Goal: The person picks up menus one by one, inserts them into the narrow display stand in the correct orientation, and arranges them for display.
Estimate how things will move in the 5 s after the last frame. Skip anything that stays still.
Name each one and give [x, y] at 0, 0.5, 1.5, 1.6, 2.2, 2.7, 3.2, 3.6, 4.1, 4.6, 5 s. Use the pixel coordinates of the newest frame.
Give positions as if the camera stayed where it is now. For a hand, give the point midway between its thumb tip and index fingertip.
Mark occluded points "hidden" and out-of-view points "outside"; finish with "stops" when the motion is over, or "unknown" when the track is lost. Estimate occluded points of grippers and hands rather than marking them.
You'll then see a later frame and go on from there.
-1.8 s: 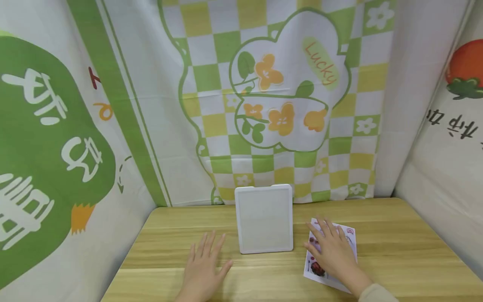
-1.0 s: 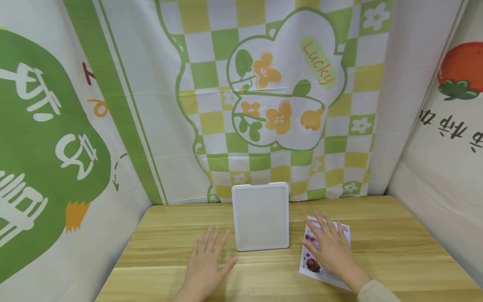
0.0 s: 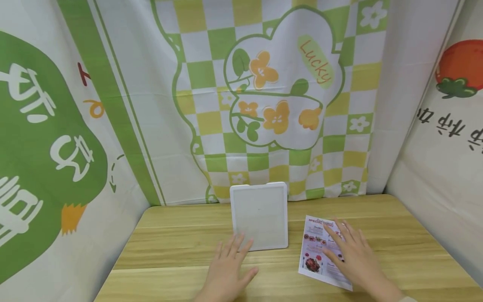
right hand: [315, 235] [320, 240] [330, 258] [330, 260] [333, 269] [337, 271] [336, 267] [337, 263] [335, 251] [338, 247] [339, 247]

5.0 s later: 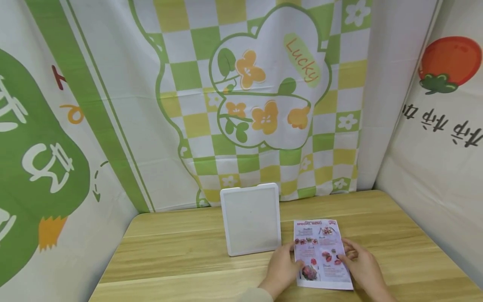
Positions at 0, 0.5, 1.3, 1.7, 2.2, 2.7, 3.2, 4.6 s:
printed menu sheet: [321, 253] [321, 255] [320, 248] [317, 243] [313, 239] [307, 236] [296, 234] [264, 210]
left hand: [291, 249] [289, 247] [288, 242] [285, 238] [280, 236] [274, 237] [263, 236] [232, 221]
right hand: [332, 246] [333, 246] [335, 243] [334, 241] [331, 238] [325, 236] [314, 233] [282, 211]

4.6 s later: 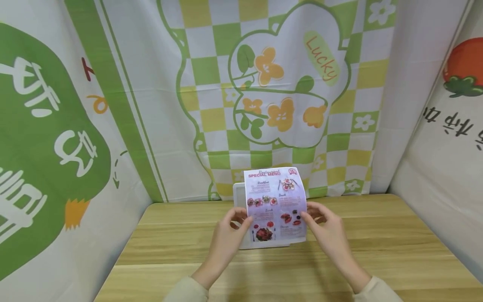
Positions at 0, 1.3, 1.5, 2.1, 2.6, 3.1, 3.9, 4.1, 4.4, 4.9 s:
printed menu sheet: [276, 206] [262, 171] [261, 164] [261, 152] [259, 147] [258, 145] [256, 144] [256, 144] [256, 145] [256, 155]
left hand: [245, 214] [233, 180] [233, 175] [232, 160] [230, 156] [230, 157] [228, 156] [228, 156] [228, 157] [230, 164]
right hand: [295, 207] [280, 177] [279, 173] [278, 159] [276, 153] [276, 152] [273, 152] [273, 152] [273, 153] [273, 160]

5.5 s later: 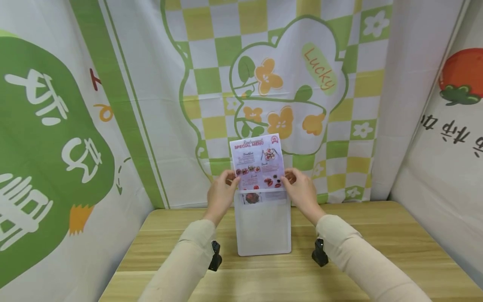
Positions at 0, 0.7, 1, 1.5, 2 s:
printed menu sheet: [259, 170] [257, 176] [259, 182] [259, 189] [260, 199]

